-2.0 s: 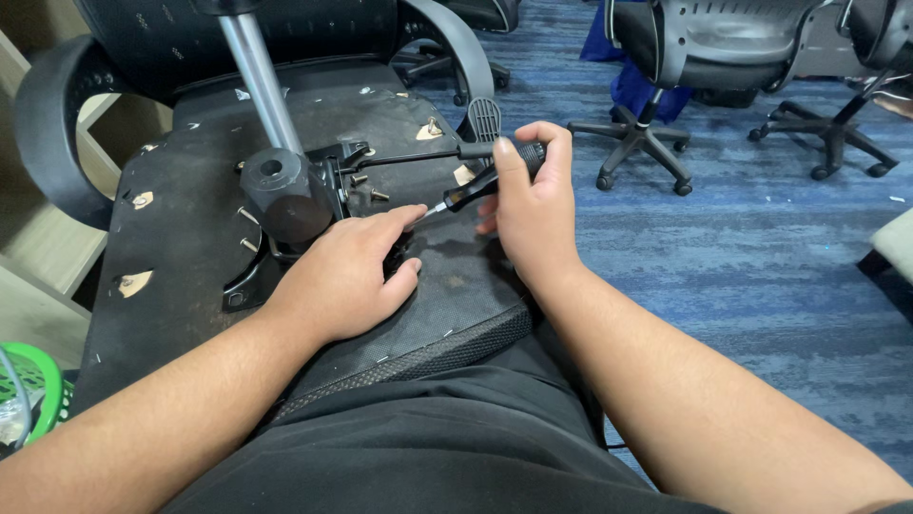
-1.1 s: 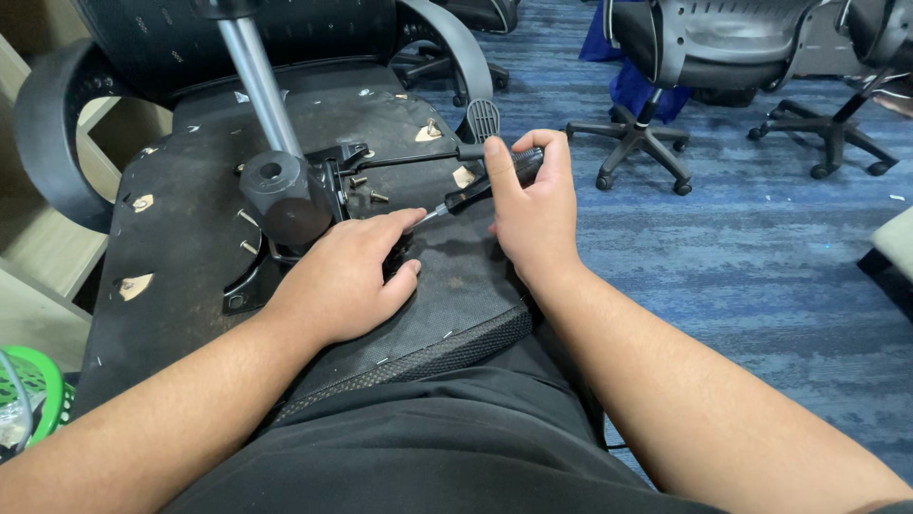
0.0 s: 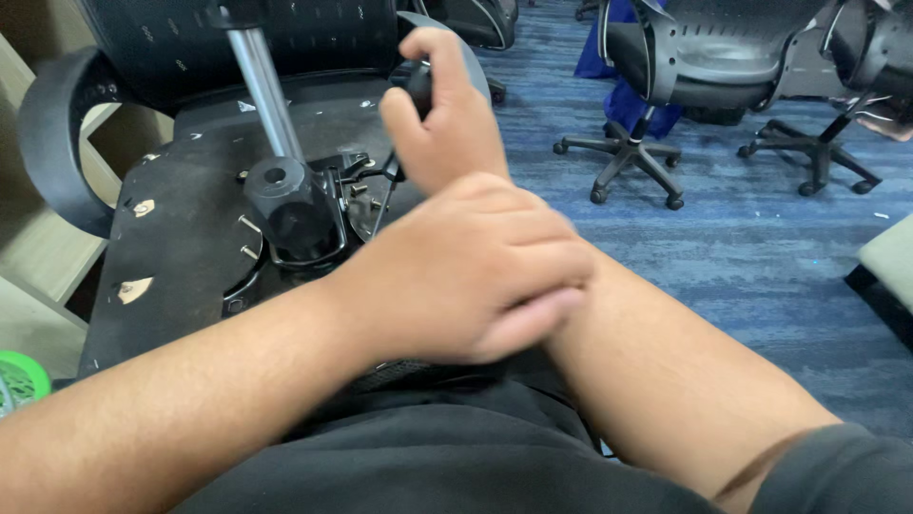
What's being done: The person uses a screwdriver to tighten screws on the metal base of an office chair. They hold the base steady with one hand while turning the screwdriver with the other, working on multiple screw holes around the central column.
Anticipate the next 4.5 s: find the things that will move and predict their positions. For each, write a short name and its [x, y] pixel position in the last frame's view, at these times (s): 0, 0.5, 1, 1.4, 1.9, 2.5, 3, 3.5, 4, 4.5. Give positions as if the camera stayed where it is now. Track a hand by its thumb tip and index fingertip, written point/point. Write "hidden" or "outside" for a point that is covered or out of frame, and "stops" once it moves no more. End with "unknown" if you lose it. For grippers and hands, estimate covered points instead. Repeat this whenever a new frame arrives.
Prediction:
black-handled screwdriver: [397, 161] [337, 76] [339, 73] [348, 76] [363, 73] [344, 79] [411, 156] [437, 178] [463, 197] [463, 197]
left hand: [568, 304]/[583, 274] [713, 382]/[663, 346] [784, 407]/[737, 352] [767, 412]/[757, 358] [731, 411]/[704, 358] [745, 408]/[673, 376] [451, 192]/[418, 112] [440, 274]/[399, 183] [438, 280]/[419, 204] [434, 282]/[425, 204]
right hand: [393, 82]/[413, 52] [318, 88]/[326, 48] [332, 93]/[343, 59] [325, 82]/[350, 55] [348, 87]/[365, 52] [327, 88]/[347, 56] [391, 95]/[422, 63] [459, 131]/[476, 108] [496, 163]/[512, 142] [488, 155]/[508, 152]

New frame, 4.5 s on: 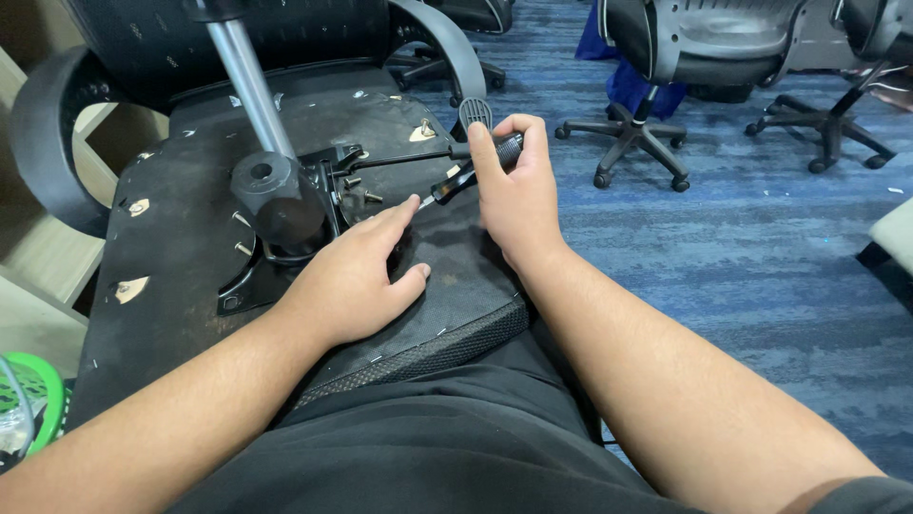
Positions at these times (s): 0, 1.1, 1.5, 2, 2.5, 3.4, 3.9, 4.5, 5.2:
right hand: [476, 140]/[497, 136] [479, 146]/[500, 143] [480, 123]/[495, 134] [494, 152]/[509, 130] [489, 153]/[504, 139] [483, 137]/[501, 122] [483, 150]/[505, 113] [494, 149]/[509, 121] [495, 150]/[516, 120]

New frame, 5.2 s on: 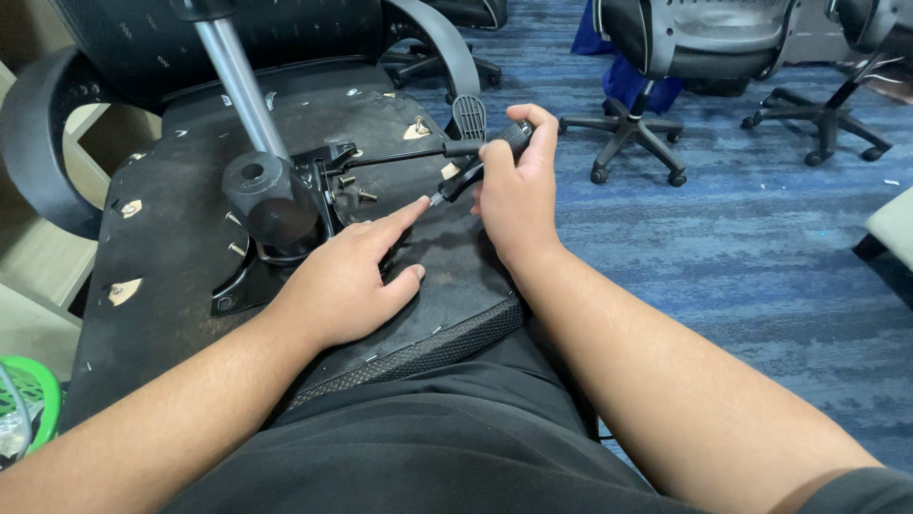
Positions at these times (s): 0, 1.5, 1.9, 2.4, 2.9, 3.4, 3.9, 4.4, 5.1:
left hand: [418, 278]/[424, 197] [416, 277]/[422, 196] [418, 277]/[423, 196] [417, 277]/[424, 200] [416, 277]/[421, 199] [416, 279]/[422, 202] [414, 280]/[422, 206] [416, 278]/[423, 205] [416, 275]/[426, 231]
right hand: [491, 146]/[512, 115] [491, 153]/[513, 106] [490, 155]/[520, 103] [492, 136]/[509, 124] [486, 123]/[502, 128] [482, 137]/[502, 125] [496, 149]/[504, 122] [479, 124]/[500, 122] [496, 143]/[507, 126]

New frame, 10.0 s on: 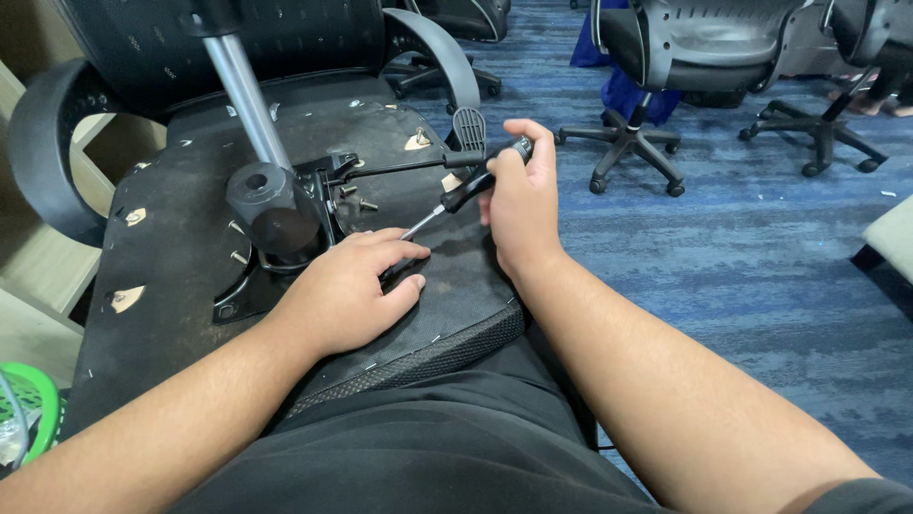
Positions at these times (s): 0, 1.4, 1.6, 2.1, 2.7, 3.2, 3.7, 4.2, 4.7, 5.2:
black-handled screwdriver: [461, 194] [470, 160] [457, 162] [405, 188] [414, 175] [419, 189] [423, 191] [422, 190] [422, 194] [422, 186]
left hand: [415, 284]/[422, 253] [398, 269]/[399, 189] [358, 262]/[362, 200] [378, 283]/[383, 233] [413, 240]/[390, 159] [415, 229]/[393, 193] [416, 240]/[394, 196] [417, 240]/[397, 186] stops
right hand: [497, 156]/[507, 128] [527, 128]/[542, 127] [501, 133]/[524, 128] [416, 190]/[445, 167] [426, 186]/[449, 146] [446, 175]/[461, 151] [452, 165]/[458, 145] [450, 159]/[456, 158] [451, 159]/[455, 160] [461, 172]/[469, 146]

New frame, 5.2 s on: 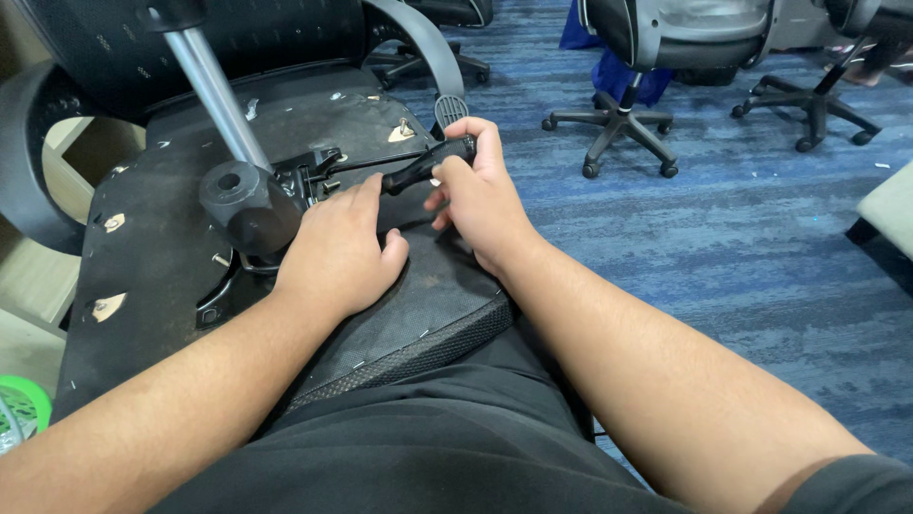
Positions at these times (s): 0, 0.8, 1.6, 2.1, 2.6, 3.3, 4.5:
black-handled screwdriver: [401, 178] [405, 186] [408, 188] [413, 190] stops
left hand: [397, 236]/[372, 179] [398, 237]/[376, 187] [399, 238]/[378, 191] [401, 238]/[380, 193] [401, 237]/[381, 195] [399, 238]/[386, 204] [399, 239]/[384, 211]
right hand: [440, 162]/[449, 135] [452, 158]/[454, 139] [451, 159]/[455, 140] [447, 138]/[450, 144] [441, 136]/[446, 146] [456, 141]/[458, 143] [457, 151]/[461, 140]

